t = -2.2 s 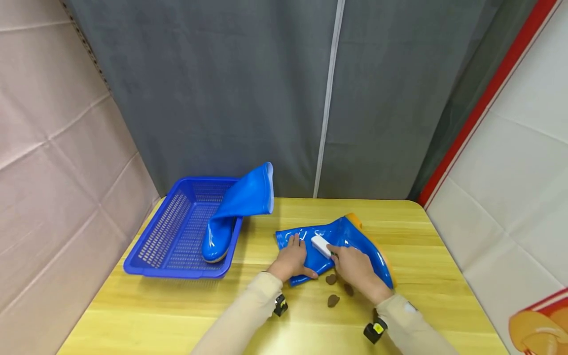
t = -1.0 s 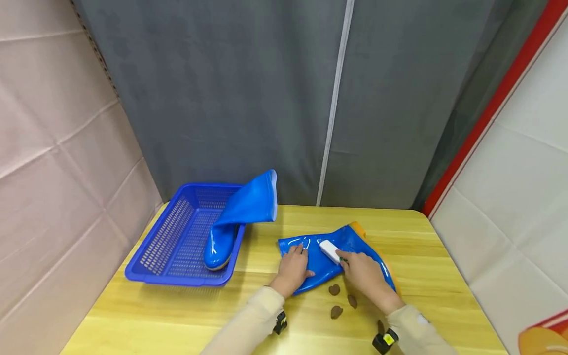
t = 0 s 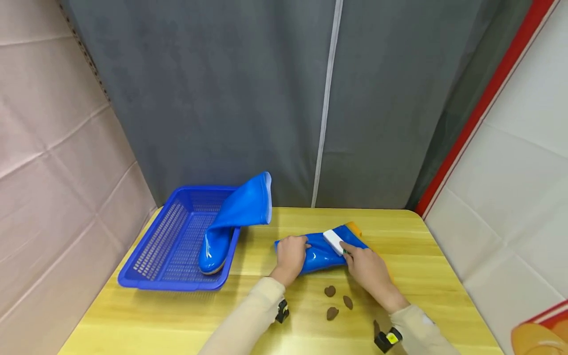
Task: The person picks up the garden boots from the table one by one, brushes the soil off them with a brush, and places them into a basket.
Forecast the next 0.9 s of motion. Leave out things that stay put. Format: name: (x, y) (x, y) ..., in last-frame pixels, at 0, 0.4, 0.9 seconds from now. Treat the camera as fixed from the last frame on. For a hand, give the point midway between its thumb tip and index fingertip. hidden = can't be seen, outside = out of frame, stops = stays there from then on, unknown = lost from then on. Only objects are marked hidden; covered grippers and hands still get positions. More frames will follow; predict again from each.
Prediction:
blue rubber boot: (330, 248) (333, 238) (330, 216)
white brush with green handle: (339, 247) (350, 234) (352, 228)
left hand: (309, 245) (318, 221) (322, 194)
right hand: (343, 251) (354, 239) (357, 233)

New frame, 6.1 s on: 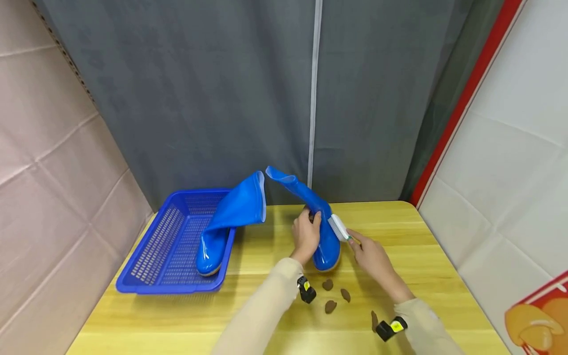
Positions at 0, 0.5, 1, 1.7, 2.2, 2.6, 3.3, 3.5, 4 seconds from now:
blue rubber boot: (318, 215) (313, 214) (311, 214) (309, 215) (304, 213) (303, 212) (302, 202) (301, 197) (295, 186)
white brush with green handle: (344, 235) (342, 239) (357, 247) (377, 257) (370, 257) (366, 257) stops
left hand: (318, 210) (311, 214) (307, 214) (304, 217) (297, 211) (299, 209) (296, 199) (295, 194) (288, 183)
right hand: (349, 236) (348, 250) (360, 260) (380, 271) (374, 272) (371, 272) stops

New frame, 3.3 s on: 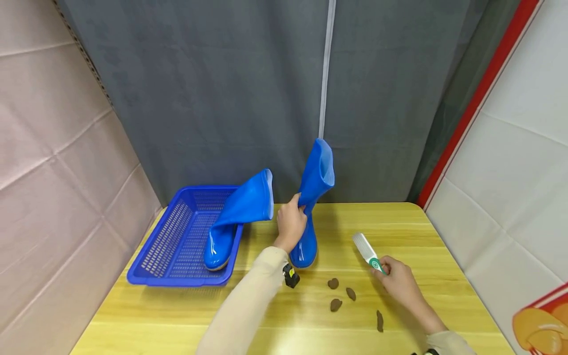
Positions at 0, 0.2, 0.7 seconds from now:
blue rubber boot: (309, 200) (308, 195) (303, 184)
left hand: (303, 198) (302, 192) (296, 181)

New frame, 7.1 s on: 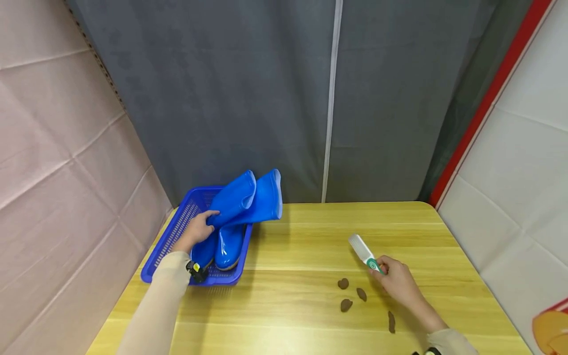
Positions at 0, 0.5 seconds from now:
white brush with green handle: (367, 257) (380, 249)
left hand: (213, 219) (233, 204)
right hand: (374, 271) (386, 260)

